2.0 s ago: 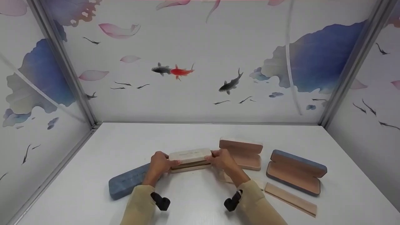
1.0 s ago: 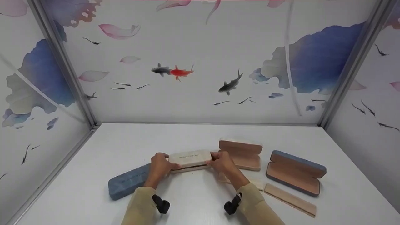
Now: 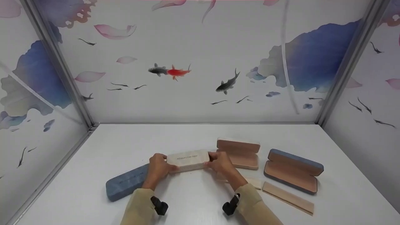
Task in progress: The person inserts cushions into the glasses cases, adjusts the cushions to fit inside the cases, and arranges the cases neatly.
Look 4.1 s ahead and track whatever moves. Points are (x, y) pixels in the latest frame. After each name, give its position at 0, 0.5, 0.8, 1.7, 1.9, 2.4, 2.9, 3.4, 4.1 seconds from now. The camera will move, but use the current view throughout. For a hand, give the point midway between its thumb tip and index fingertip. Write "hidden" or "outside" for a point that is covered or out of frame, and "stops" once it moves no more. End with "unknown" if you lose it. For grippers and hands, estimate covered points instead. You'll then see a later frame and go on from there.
cream cloth cushion: (253, 183) (253, 183) (253, 183) (253, 183) (253, 183) (253, 183) (238, 180) (237, 180) (237, 171)
left hand: (176, 163) (177, 163) (179, 159) (208, 143) (217, 148) (223, 162) (224, 173) (224, 171) (223, 162)
right hand: (209, 158) (208, 157) (215, 154) (247, 152) (252, 157) (253, 171) (257, 179) (254, 180) (255, 169)

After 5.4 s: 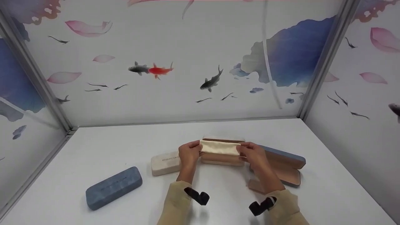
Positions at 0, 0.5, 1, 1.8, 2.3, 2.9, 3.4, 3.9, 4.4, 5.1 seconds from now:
cream cloth cushion: (220, 148) (221, 151) (221, 154) stops
left hand: (204, 144) (204, 147) (205, 149) (206, 150) (205, 150) (203, 144) (210, 138) stops
right hand: (240, 146) (242, 149) (242, 152) (243, 154) (243, 154) (246, 147) (245, 136) (241, 139) (239, 140) (241, 143)

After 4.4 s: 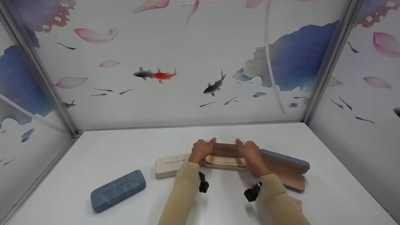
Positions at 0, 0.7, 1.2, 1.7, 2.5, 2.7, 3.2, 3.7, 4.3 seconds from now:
left hand: (214, 143) (213, 142) (216, 144) (216, 148) (214, 150) (215, 151) (215, 154) stops
right hand: (242, 144) (244, 147) (243, 150) (244, 152) (244, 157) stops

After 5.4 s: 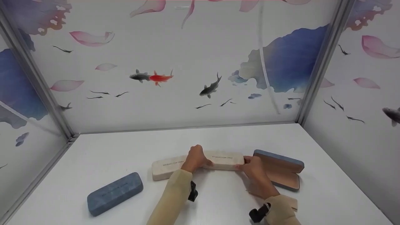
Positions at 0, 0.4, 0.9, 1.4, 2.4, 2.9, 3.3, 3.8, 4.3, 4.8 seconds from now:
tan cloth cushion: (292, 202) (292, 202) (292, 202) (292, 202) (292, 202) (274, 197) (274, 197) (274, 197) (274, 188) (276, 175)
left hand: (211, 159) (212, 159) (217, 150) (227, 150) (253, 176) (255, 183) (255, 187) (256, 185) (256, 178) (257, 165)
right hand: (240, 162) (243, 157) (248, 154) (262, 160) (289, 189) (293, 196) (292, 198) (294, 201) (295, 191) (295, 180)

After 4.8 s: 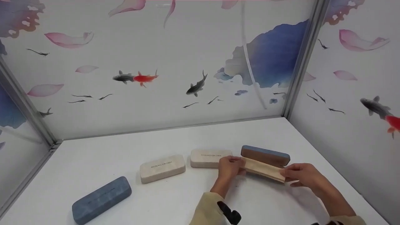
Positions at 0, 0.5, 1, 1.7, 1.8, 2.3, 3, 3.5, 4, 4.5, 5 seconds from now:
left hand: (246, 160) (247, 157) (245, 156) (245, 159) (245, 159) (243, 155) (249, 147) (246, 147) (249, 150) (248, 152) (249, 155)
right hand: (282, 172) (283, 167) (282, 166) (282, 168) (281, 169) (284, 168) (292, 152) (289, 156) (286, 158) (284, 160) (284, 162)

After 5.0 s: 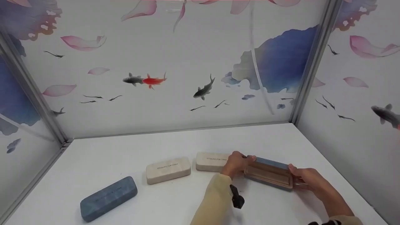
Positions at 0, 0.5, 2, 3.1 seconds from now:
left hand: (254, 160) (254, 162) (252, 165) (251, 168)
right hand: (290, 168) (291, 169) (291, 173) (290, 178)

